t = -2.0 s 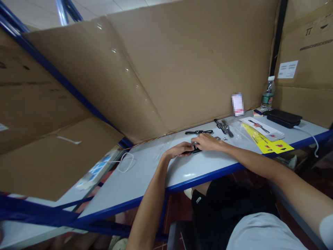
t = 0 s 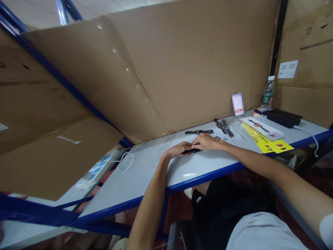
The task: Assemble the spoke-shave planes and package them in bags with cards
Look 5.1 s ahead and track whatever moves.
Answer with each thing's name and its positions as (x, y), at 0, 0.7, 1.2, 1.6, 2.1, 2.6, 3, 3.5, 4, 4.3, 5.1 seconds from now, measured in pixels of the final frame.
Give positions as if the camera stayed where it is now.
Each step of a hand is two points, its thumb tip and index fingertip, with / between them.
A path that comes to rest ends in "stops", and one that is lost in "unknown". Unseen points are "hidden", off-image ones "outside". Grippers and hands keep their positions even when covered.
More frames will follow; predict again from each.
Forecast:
black spokeshave plane: (194, 150) (194, 150) (195, 148) (195, 149) (196, 148) (196, 148) (196, 147) (195, 147) (195, 148) (194, 149) (191, 143)
left hand: (195, 149)/(193, 152) (195, 149)/(192, 151) (195, 149)/(191, 151) (194, 149)/(192, 152) (196, 148)/(192, 152) (195, 148)/(192, 152) (195, 148)/(192, 151) (194, 149)/(191, 151) (195, 148)/(192, 151) (196, 148)/(193, 151) (190, 140)/(187, 145)
right hand: (193, 147)/(193, 149) (193, 143)/(196, 145) (199, 143)/(193, 143) (199, 147)/(193, 146) (201, 152)/(198, 147) (200, 152)/(200, 148) (200, 151)/(200, 147) (200, 150)/(200, 147) (198, 147)/(193, 145) (197, 147)/(195, 145) (196, 143)/(197, 139)

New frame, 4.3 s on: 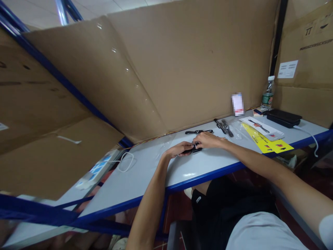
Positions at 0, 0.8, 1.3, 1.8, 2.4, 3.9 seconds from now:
black spokeshave plane: (194, 149) (191, 143) (193, 132) (211, 123) (209, 126) hidden
black spokeshave plane: (199, 131) (199, 131) (199, 131) (199, 131) (199, 131) (192, 135)
left hand: (196, 148)/(193, 151) (190, 140)/(186, 145) (177, 129)/(182, 135) (180, 136)/(181, 140) (179, 137)/(181, 139) (188, 137)/(186, 142)
right hand: (197, 147)/(195, 145) (196, 143)/(197, 139) (202, 135)/(203, 134) (216, 127)/(218, 126) (213, 127)/(214, 126) (203, 129)/(202, 128)

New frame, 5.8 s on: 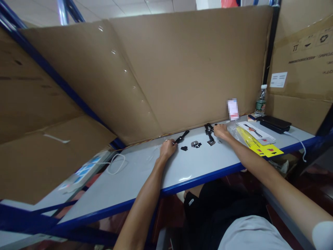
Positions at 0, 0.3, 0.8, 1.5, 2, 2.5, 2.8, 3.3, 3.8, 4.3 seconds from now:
black spokeshave plane: (209, 132) (203, 133) (196, 136) stops
black spokeshave plane: hidden hidden hidden (210, 126) (191, 128) (172, 132) (179, 132) (184, 133) (189, 143) (184, 155)
left hand: (176, 144)/(176, 144) (177, 144)/(177, 144) (178, 143)/(177, 144) (176, 136)/(175, 136) (195, 128)/(194, 135) (179, 128)/(174, 134) (185, 132)/(180, 137) (190, 137)/(185, 138) (193, 144)/(188, 146) (183, 161)/(181, 157)
right hand: (214, 134)/(214, 132) (209, 136)/(209, 134) (211, 135)/(211, 133) (211, 125)/(211, 126) (193, 130)/(194, 130) (197, 138)/(196, 139) (197, 145)/(196, 144) (200, 145)/(198, 146) (196, 133)/(196, 132) (191, 136)/(191, 135)

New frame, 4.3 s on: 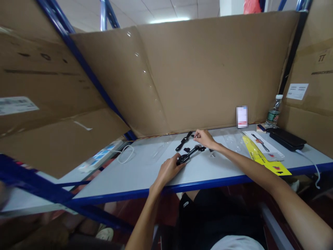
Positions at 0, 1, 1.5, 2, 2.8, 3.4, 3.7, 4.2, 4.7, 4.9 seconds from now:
black spokeshave plane: (185, 158) (193, 161) (195, 160) (196, 158) (198, 158) (197, 159) (196, 159) (195, 164) (196, 162) (196, 162)
flat steel blade: (213, 148) (213, 148) (213, 148) (213, 148) (212, 146) (211, 145) (211, 143) stops
left hand: (183, 163)/(182, 158) (189, 165)/(192, 157) (190, 163)/(192, 158) (191, 161)/(193, 155) (192, 161)/(194, 155) (192, 163)/(195, 155) (193, 164)/(196, 156) (185, 168)/(195, 166) (192, 162)/(196, 160) (192, 162)/(194, 158)
right hand: (194, 139)/(195, 138) (216, 140)/(213, 140) (219, 139)/(218, 139) (220, 138)/(219, 138) (213, 152)/(208, 148) (214, 150)/(211, 145) (212, 144)/(210, 144) (212, 142)/(211, 141) (211, 140)/(211, 139) (211, 140)/(210, 139)

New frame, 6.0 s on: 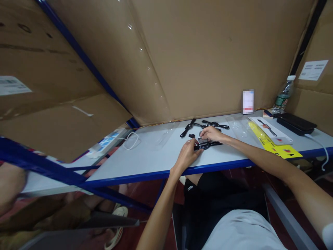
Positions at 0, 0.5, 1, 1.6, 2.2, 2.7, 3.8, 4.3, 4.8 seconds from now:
flat steel blade: (203, 140) (204, 141) (204, 146) stops
small black cap iron: (207, 135) (207, 135) (207, 135) (207, 135) (207, 135) (207, 135) (206, 145) stops
right hand: (202, 138)/(200, 137) (203, 139)/(201, 139) (205, 141)/(202, 142) (207, 141)/(203, 144) (207, 131)/(203, 133) (210, 133)/(209, 130) (210, 135)/(209, 136) (227, 141)/(218, 141) (223, 139)/(216, 141)

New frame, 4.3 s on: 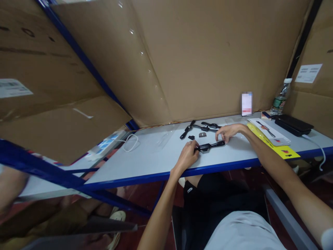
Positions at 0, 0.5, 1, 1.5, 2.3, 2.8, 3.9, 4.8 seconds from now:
small silver screw: hidden hidden hidden (220, 135) (203, 145) (203, 145) hidden hidden
left hand: (195, 151)/(199, 147) (195, 151)/(199, 147) (195, 151)/(199, 147) (195, 151)/(199, 147) (205, 152)/(201, 146) (204, 151)/(201, 147) stops
right hand: (227, 142)/(218, 142) (223, 141)/(215, 142) (226, 145)/(221, 143) (223, 138)/(222, 137) (204, 146)/(203, 145) (204, 144)/(203, 144) (202, 146)/(202, 147) (205, 147)/(203, 149)

